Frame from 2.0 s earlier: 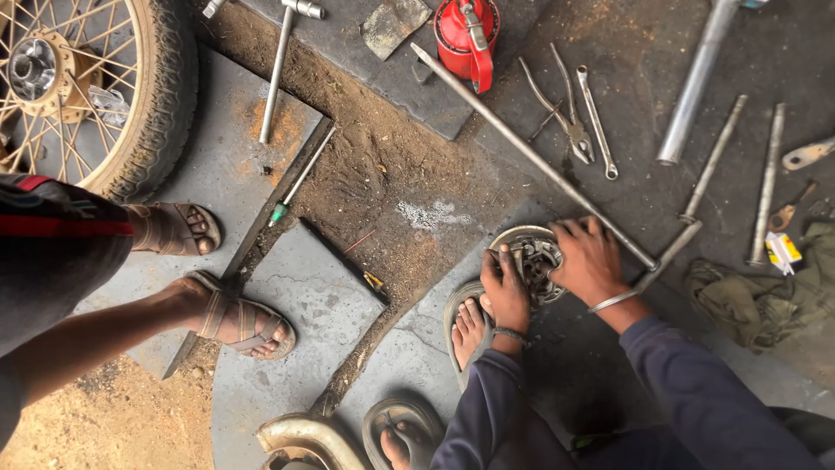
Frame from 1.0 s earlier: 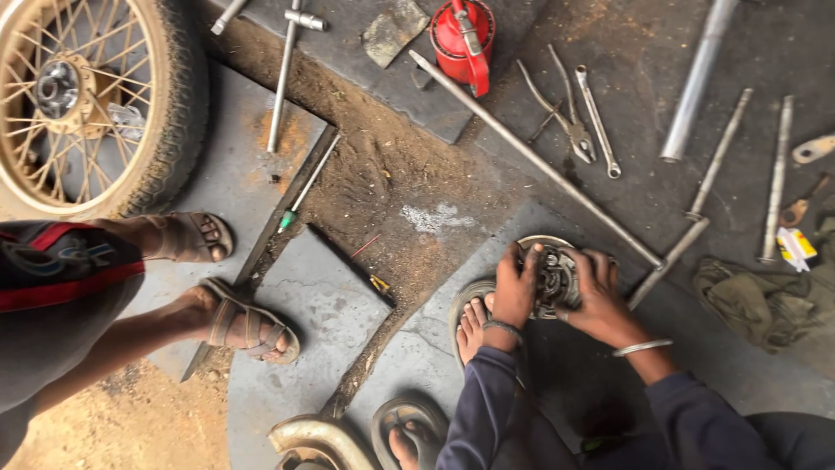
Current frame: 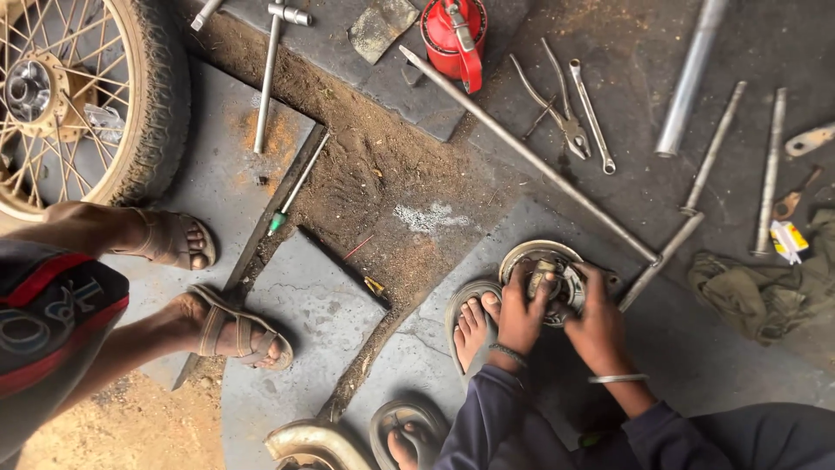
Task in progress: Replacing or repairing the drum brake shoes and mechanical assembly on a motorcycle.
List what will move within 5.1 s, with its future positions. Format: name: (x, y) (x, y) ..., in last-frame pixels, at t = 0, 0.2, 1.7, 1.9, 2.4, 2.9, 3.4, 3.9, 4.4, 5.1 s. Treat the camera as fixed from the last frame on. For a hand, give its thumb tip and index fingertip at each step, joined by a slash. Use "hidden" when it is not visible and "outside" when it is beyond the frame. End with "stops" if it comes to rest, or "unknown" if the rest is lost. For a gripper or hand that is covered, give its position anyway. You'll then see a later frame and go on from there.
pair of curved brake shoes with springs: (549, 287) (553, 291) (574, 334) (580, 331) (564, 319) (539, 311) (521, 323) (456, 366) (452, 387) (460, 367)
left hand: (549, 277)/(535, 263) (549, 281)/(538, 266) (560, 326)/(565, 296) (550, 311)/(558, 292) (542, 303)/(540, 288) (505, 288)/(511, 278) (506, 303)/(501, 282) (455, 353)/(450, 341) (448, 371)/(447, 352) (435, 348)/(451, 331)
right hand: (558, 312)/(577, 265) (562, 310)/(578, 271) (575, 342)/(573, 312) (586, 328)/(584, 297) (600, 307)/(588, 283) (562, 293)/(557, 286) (533, 315)/(539, 285) (463, 345)/(456, 321) (401, 317)/(395, 306) (445, 338)/(441, 326)

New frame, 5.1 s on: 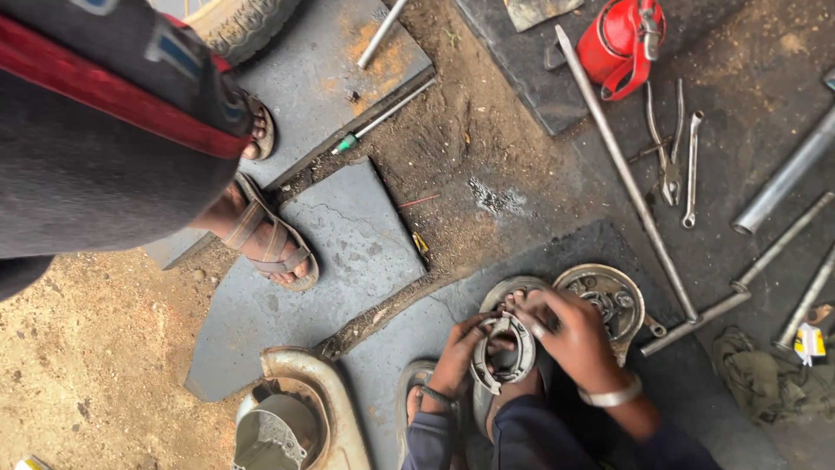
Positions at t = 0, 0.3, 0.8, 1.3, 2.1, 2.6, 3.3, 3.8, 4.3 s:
pair of curved brake shoes with springs: (502, 351) (511, 351) (514, 355) (521, 342) (576, 332) (699, 365) (709, 362) (655, 339) (642, 332)
left hand: (486, 325)/(500, 315) (477, 321)/(495, 317) (517, 335)/(519, 319) (503, 319)/(497, 301) (571, 337)/(557, 306) (724, 427)/(699, 393) (738, 418)/(719, 383) (662, 339)/(653, 304) (656, 318)/(639, 294)
right hand: (523, 318)/(525, 305) (529, 355)/(522, 337) (531, 361)/(531, 334) (550, 354)/(548, 320) (613, 349)/(616, 325) (697, 399)/(726, 397) (697, 398)/(743, 395) (683, 364)/(682, 331) (666, 319)/(661, 297)

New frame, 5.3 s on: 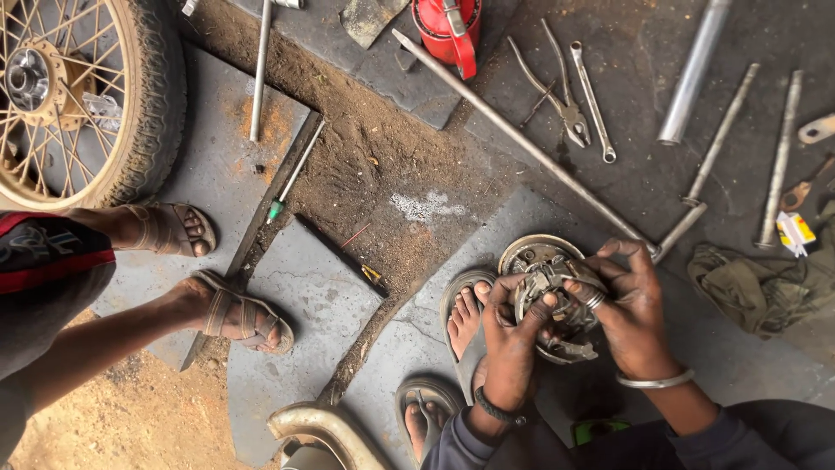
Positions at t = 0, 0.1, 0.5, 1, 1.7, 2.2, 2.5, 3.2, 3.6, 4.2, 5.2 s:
pair of curved brake shoes with springs: (558, 309) (556, 306) (565, 300) (558, 300) (553, 310) (570, 312) (573, 317) (568, 312) (569, 316) (586, 320) (623, 308)
left hand: (551, 298)/(538, 281) (548, 295)/(537, 278) (559, 289)/(546, 273) (545, 295)/(534, 273) (540, 294)/(533, 272) (550, 303)/(540, 276) (552, 305)/(544, 277) (561, 313)/(543, 285) (561, 316)/(543, 290) (587, 306)/(568, 287) (624, 299)/(623, 285)
right hand: (571, 281)/(599, 247) (572, 284)/(596, 254) (582, 280)/(592, 253) (571, 269)/(583, 247) (572, 302)/(567, 266) (587, 320)/(576, 277) (589, 334)/(588, 290) (584, 308)/(581, 273) (575, 320)/(567, 287) (617, 291)/(599, 274) (657, 280)/(642, 259)

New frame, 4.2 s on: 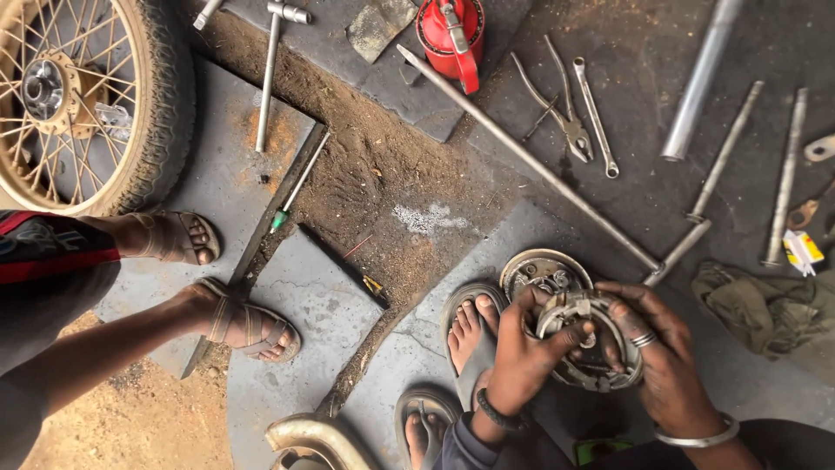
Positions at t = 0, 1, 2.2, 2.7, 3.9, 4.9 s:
pair of curved brake shoes with springs: (587, 339) (624, 328) stops
left hand: (588, 325)/(569, 305) (624, 319)/(624, 305) (626, 295)/(624, 287) (624, 299)/(626, 297) (615, 326)/(621, 285) (604, 312)/(591, 262)
right hand: (618, 310)/(600, 293) (657, 300)/(642, 279) (675, 308)/(664, 287) (675, 305)/(665, 285) (674, 292)/(667, 260) (630, 320)/(646, 306)

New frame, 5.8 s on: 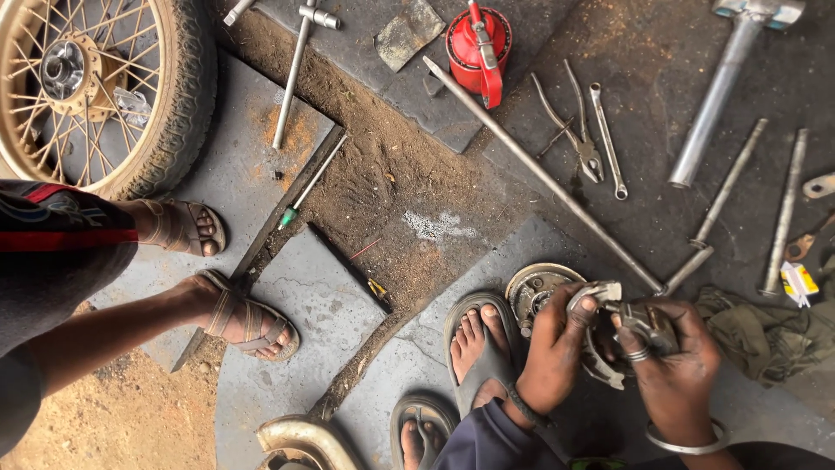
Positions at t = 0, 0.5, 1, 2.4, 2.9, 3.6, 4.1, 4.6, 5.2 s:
pair of curved brake shoes with springs: (621, 333) (605, 349) (589, 343) (527, 349) (520, 362) (535, 353) (537, 327) stops
left hand: (589, 299)/(604, 293) (566, 304)/(574, 300) (572, 322)/(561, 316) (521, 334)/(500, 312) (498, 351)/(494, 338) (501, 321)/(508, 318) (514, 301)/(518, 296) stops
right hand: (619, 328)/(636, 308) (628, 330)/(621, 319) (602, 337)/(615, 317) (534, 343)/(543, 321) (526, 347)/(528, 328) (535, 351)/(520, 321) (559, 305)/(550, 281) (554, 307)/(553, 287) (566, 304)/(556, 287)

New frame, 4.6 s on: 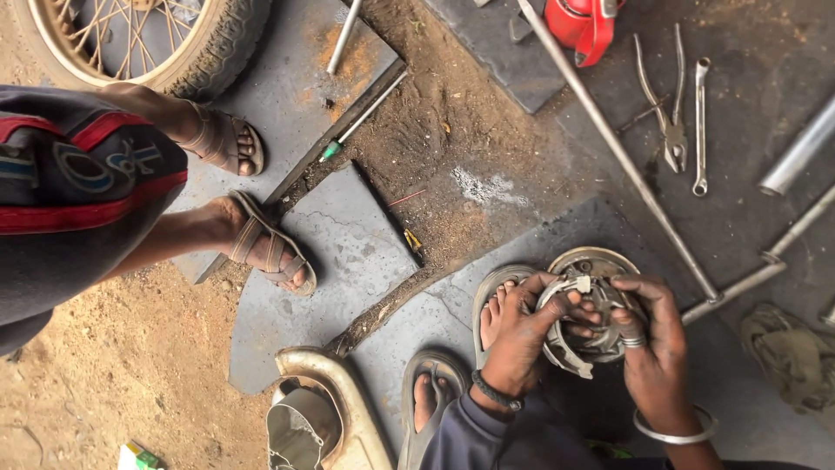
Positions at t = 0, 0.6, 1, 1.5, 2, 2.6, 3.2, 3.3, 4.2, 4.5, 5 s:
pair of curved brake shoes with springs: (583, 324) (587, 325) (590, 319) (586, 315) (589, 319) (582, 315) (564, 305) (565, 307) (498, 347) (494, 337) (452, 334)
round metal brake backing plate: (594, 291) (594, 291) (594, 291) (594, 291) (594, 291) (594, 291) (594, 291) (594, 291) (594, 291) (594, 291) (563, 267)
left hand: (570, 294)/(571, 287) (567, 297)/(569, 286) (575, 295)/(570, 279) (569, 287)/(566, 277) (575, 290)/(575, 286) (559, 289)/(552, 271) (545, 275)/(550, 267) (543, 277)/(554, 266) (505, 363)/(516, 315) (499, 333)/(495, 292) (454, 323)/(451, 311)
right hand: (614, 309)/(614, 285) (626, 307)/(616, 284) (642, 305)/(637, 284) (635, 301)/(630, 280) (628, 308)/(633, 289) (604, 317)/(603, 272) (581, 293)/(589, 258) (579, 298)/(586, 263) (511, 365)/(524, 341) (540, 344)/(548, 309) (595, 275)/(610, 244)

